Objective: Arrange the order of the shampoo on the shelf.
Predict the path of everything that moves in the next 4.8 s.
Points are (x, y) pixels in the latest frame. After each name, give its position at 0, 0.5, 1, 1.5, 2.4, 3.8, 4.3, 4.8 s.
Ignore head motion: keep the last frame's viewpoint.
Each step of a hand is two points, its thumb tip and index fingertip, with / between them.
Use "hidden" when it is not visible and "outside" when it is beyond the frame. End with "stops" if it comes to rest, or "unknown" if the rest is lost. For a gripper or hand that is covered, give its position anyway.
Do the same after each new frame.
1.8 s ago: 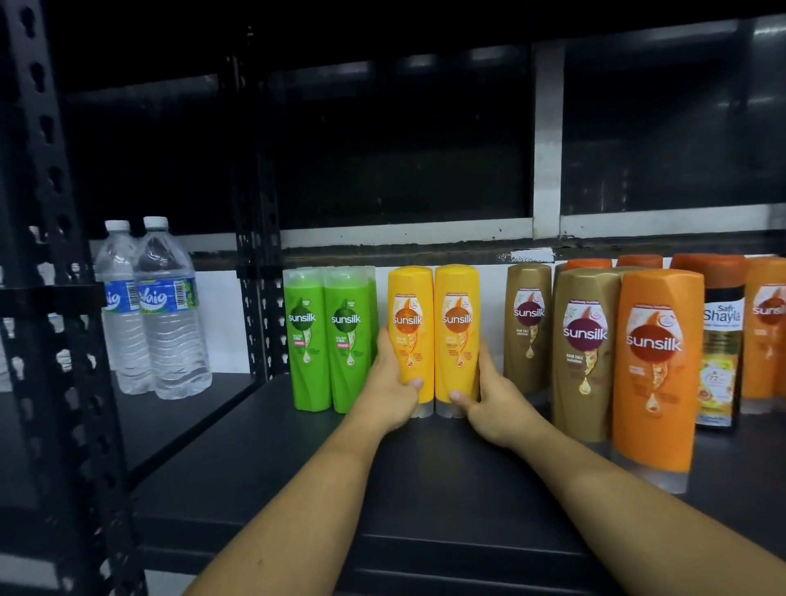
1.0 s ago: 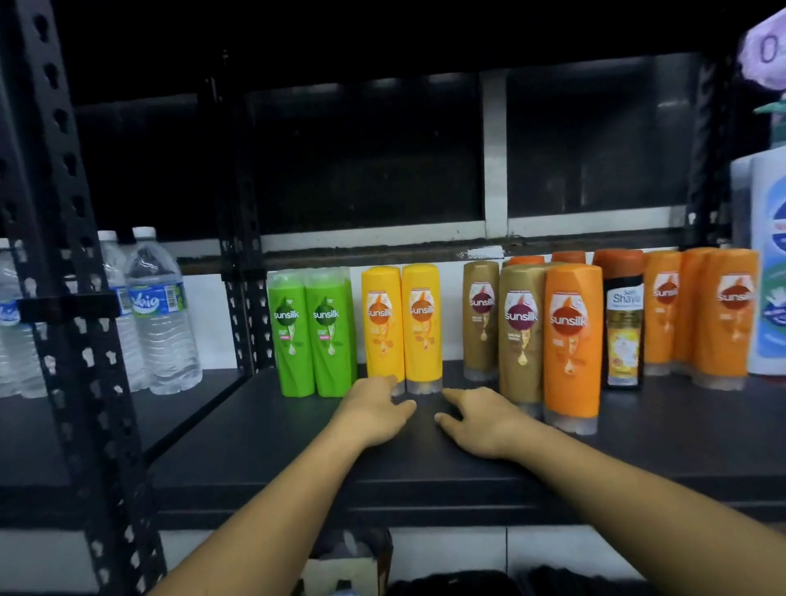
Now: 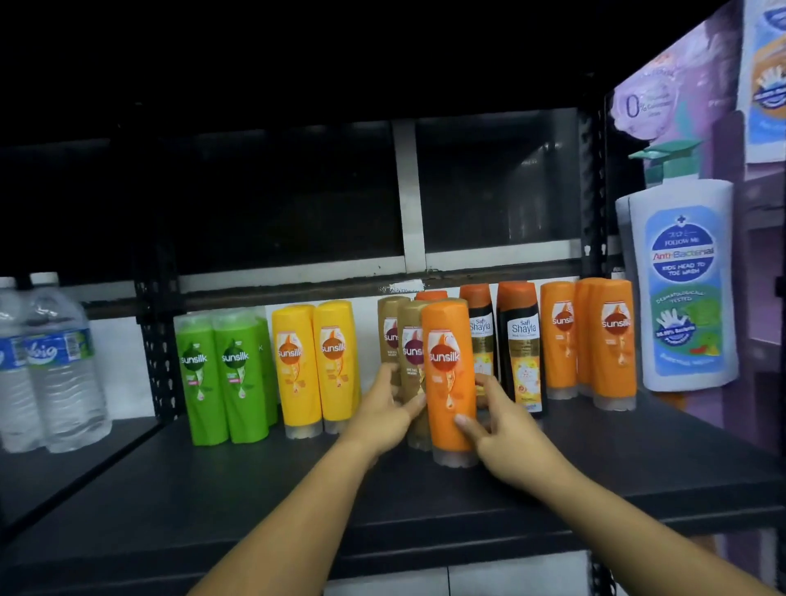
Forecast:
orange Sunsilk bottle: (450, 381) (415, 382) (414, 382) (413, 381) (411, 382) (410, 382) (407, 383) (467, 391)
gold Sunsilk bottle: (414, 372) (372, 373) (369, 371) (370, 370) (370, 369) (372, 372) (374, 373) (397, 379)
gold Sunsilk bottle: hidden (454, 370) (456, 370) (457, 372) (457, 378) (520, 374) stops
left hand: (427, 395)/(411, 368) (385, 381)/(362, 356) (419, 410)/(349, 344) (420, 408)/(350, 343) (419, 409)/(351, 344) (419, 411)/(352, 348) (384, 391)/(361, 353) (397, 410)/(388, 376)
right hand: (453, 414)/(461, 372) (453, 363)/(464, 346) (437, 307)/(443, 299) (429, 330)/(431, 321) (429, 335)/(440, 310) (501, 328)/(549, 297) (405, 404)/(446, 344) (455, 436)/(480, 387)

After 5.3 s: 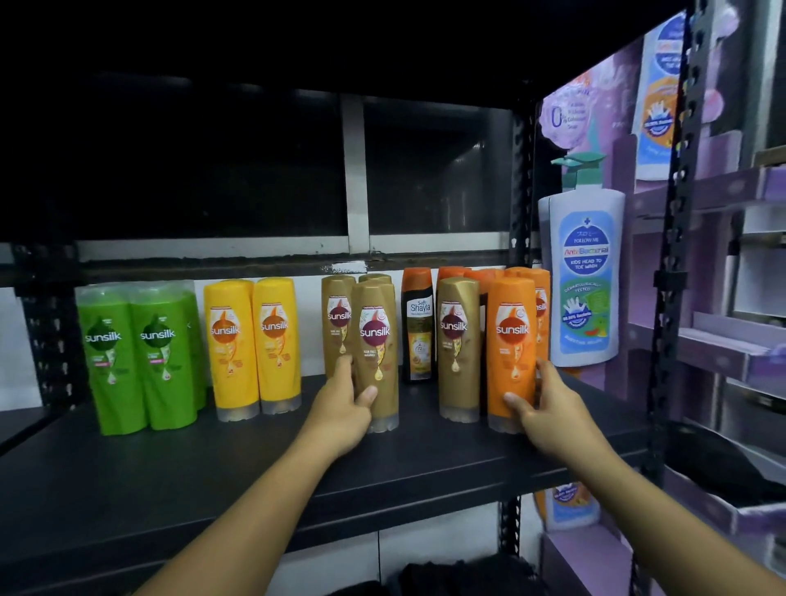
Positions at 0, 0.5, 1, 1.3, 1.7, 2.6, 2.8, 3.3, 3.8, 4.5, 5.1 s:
gold Sunsilk bottle: (376, 355) (370, 353) (339, 341) stops
gold Sunsilk bottle: (458, 349) (458, 349) (458, 349) (458, 349) (458, 349) (458, 349) (458, 349) (458, 347) (441, 344) (384, 337) (381, 337)
gold Sunsilk bottle: (375, 279) (375, 279) (375, 279) (374, 329) (371, 328) (372, 329) (372, 329) (372, 329) (372, 329) hidden hidden
left hand: (372, 384)/(358, 352) (380, 395)/(356, 351) (350, 380)/(330, 354) (348, 380)/(329, 347) (345, 376)/(328, 347) (344, 387)/(331, 383) (348, 401)/(326, 408) (372, 420)/(364, 409) (363, 416)/(356, 408) (361, 416)/(356, 414) (341, 393)/(329, 363)
right hand: (502, 395)/(528, 359) (415, 420)/(409, 384) (373, 391)/(380, 379) (368, 352)/(385, 341) (372, 356)/(383, 341) (367, 425)/(370, 402) (389, 438)/(390, 415) (437, 396)/(470, 345) (423, 393)/(465, 350) (376, 379)/(396, 365) (377, 382)/(393, 367)

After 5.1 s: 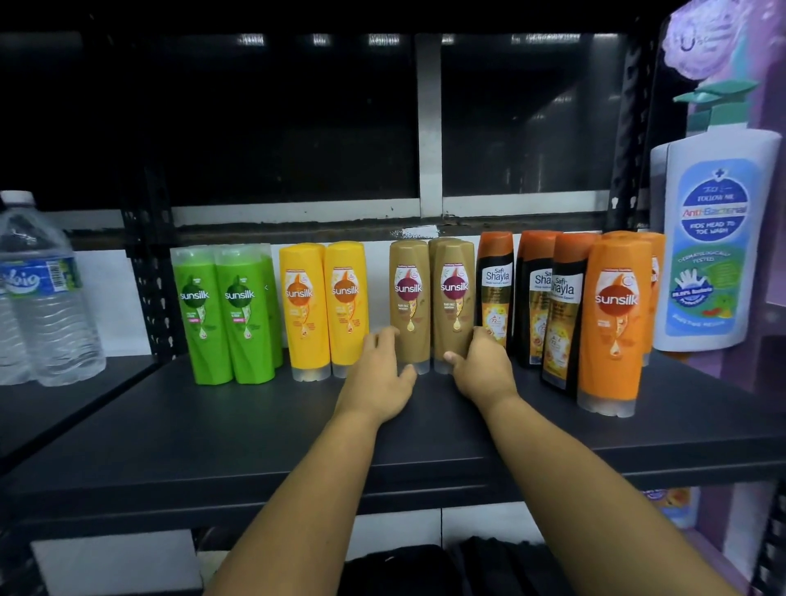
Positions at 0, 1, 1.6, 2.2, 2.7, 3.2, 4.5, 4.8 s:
left hand: (412, 362)/(399, 331) (414, 277)/(408, 253) (427, 252)/(416, 250) (437, 234)/(426, 235) (458, 242)/(466, 242) (455, 238)/(461, 241) (422, 344)/(398, 337) (442, 381)/(423, 371)
right hand: (449, 353)/(466, 339) (446, 350)/(464, 325) (446, 344)/(461, 327) (447, 343)/(461, 327) (448, 344)/(464, 326) (445, 345)/(461, 324) (449, 344)/(465, 334) (461, 384)/(468, 367)

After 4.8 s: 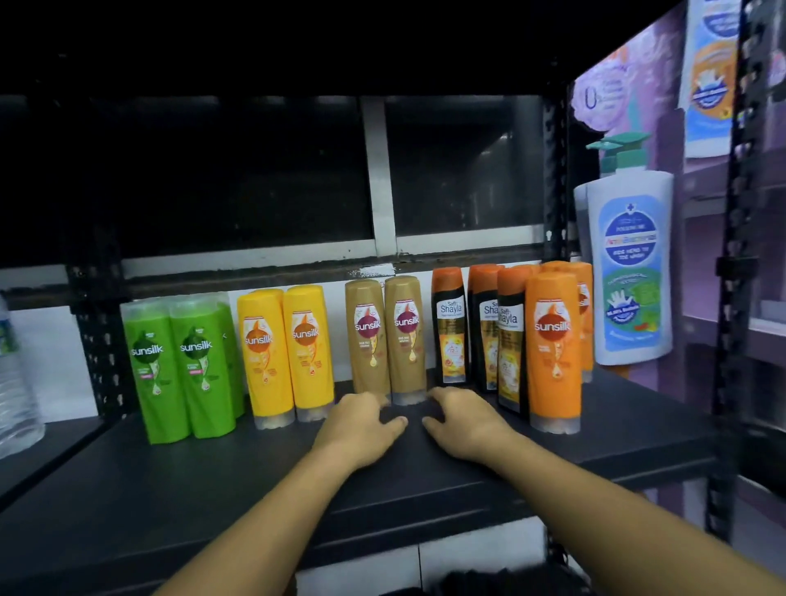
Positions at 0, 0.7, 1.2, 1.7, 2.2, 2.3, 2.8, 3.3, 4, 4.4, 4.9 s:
orange Sunsilk bottle: (553, 351) (553, 351) (559, 349) (571, 336) (577, 332) stops
black Safi Shayla bottle with orange cap: (512, 340) (512, 340) (516, 338) (487, 343) (460, 335) (459, 335) (456, 334) (456, 332) (467, 336) stops
black Safi Shayla bottle with orange cap: (486, 329) (486, 329) (486, 329) (486, 329) (494, 327) (492, 329) (491, 328) (491, 328) (492, 326) (502, 324) (502, 324)
left hand: (404, 415)/(386, 407) (516, 414)/(499, 387) (538, 389)/(515, 358) (505, 391)/(475, 359) (481, 379)/(449, 356) (480, 376)/(447, 353) (467, 377)/(446, 355) (462, 375)/(444, 350) (488, 381)/(490, 382) (521, 409)/(516, 396) (561, 393)/(539, 369)
right hand: (423, 416)/(429, 398) (550, 424)/(555, 417) (555, 393)/(578, 358) (565, 378)/(590, 352) (494, 368)/(510, 340) (492, 365)/(511, 342) (497, 363)/(503, 343) (496, 372)/(503, 342) (499, 370)/(506, 365) (540, 418)/(528, 415) (586, 422)/(565, 406)

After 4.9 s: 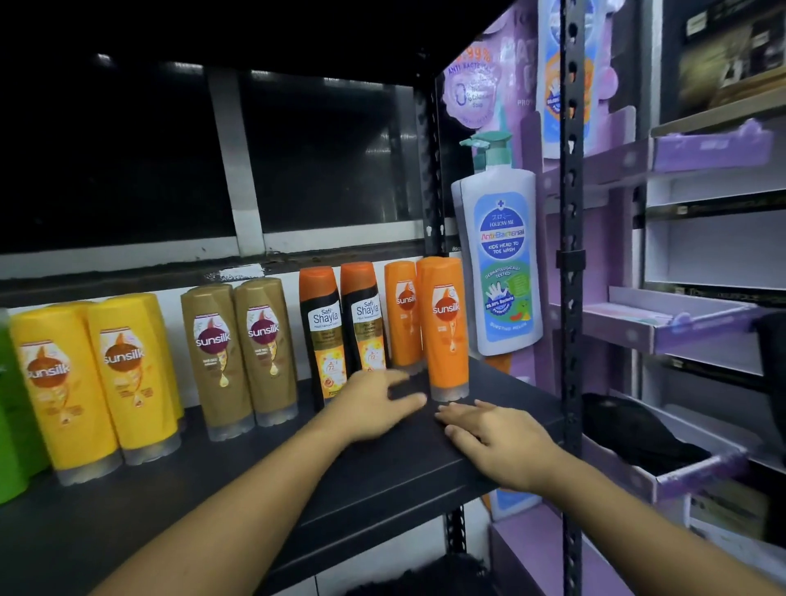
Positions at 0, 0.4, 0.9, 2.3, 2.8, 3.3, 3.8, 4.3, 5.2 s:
orange Sunsilk bottle: (445, 328) (445, 327) (416, 329) (409, 323) stops
left hand: (426, 396)/(411, 371) (458, 358)/(429, 326) (431, 356)/(402, 328) (408, 364)/(400, 360) (414, 284)/(410, 274) (419, 263)/(403, 259) (418, 266)/(401, 264) (439, 266)/(447, 260) (433, 321)/(397, 277)
right hand: (448, 424)/(433, 408) (450, 424)/(435, 408) (453, 393)/(464, 385) (445, 361)/(460, 342) (442, 361)/(457, 349) (438, 354)/(455, 340) (438, 352)/(453, 342) (438, 352)/(453, 339) (443, 359)/(457, 338)

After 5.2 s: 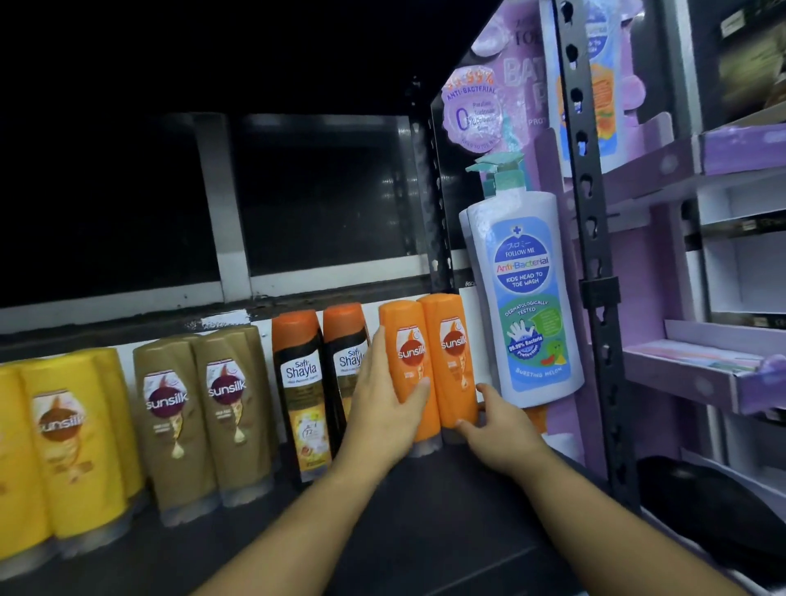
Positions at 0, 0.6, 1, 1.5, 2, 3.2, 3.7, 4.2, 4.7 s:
left hand: (428, 373)/(383, 320) (425, 428)/(380, 361) (417, 430)/(376, 365) (410, 425)/(376, 378) (409, 410)/(402, 379) (335, 520)/(342, 486) (299, 491)/(295, 502) (315, 446)/(286, 404) (305, 451)/(288, 412)
right hand: (450, 419)/(469, 391) (450, 421)/(471, 384) (449, 420)/(470, 382) (447, 421)/(469, 383) (442, 410)/(458, 397) (413, 442)/(431, 449) (406, 437)/(420, 447) (342, 439)/(359, 400) (355, 454)/(367, 407)

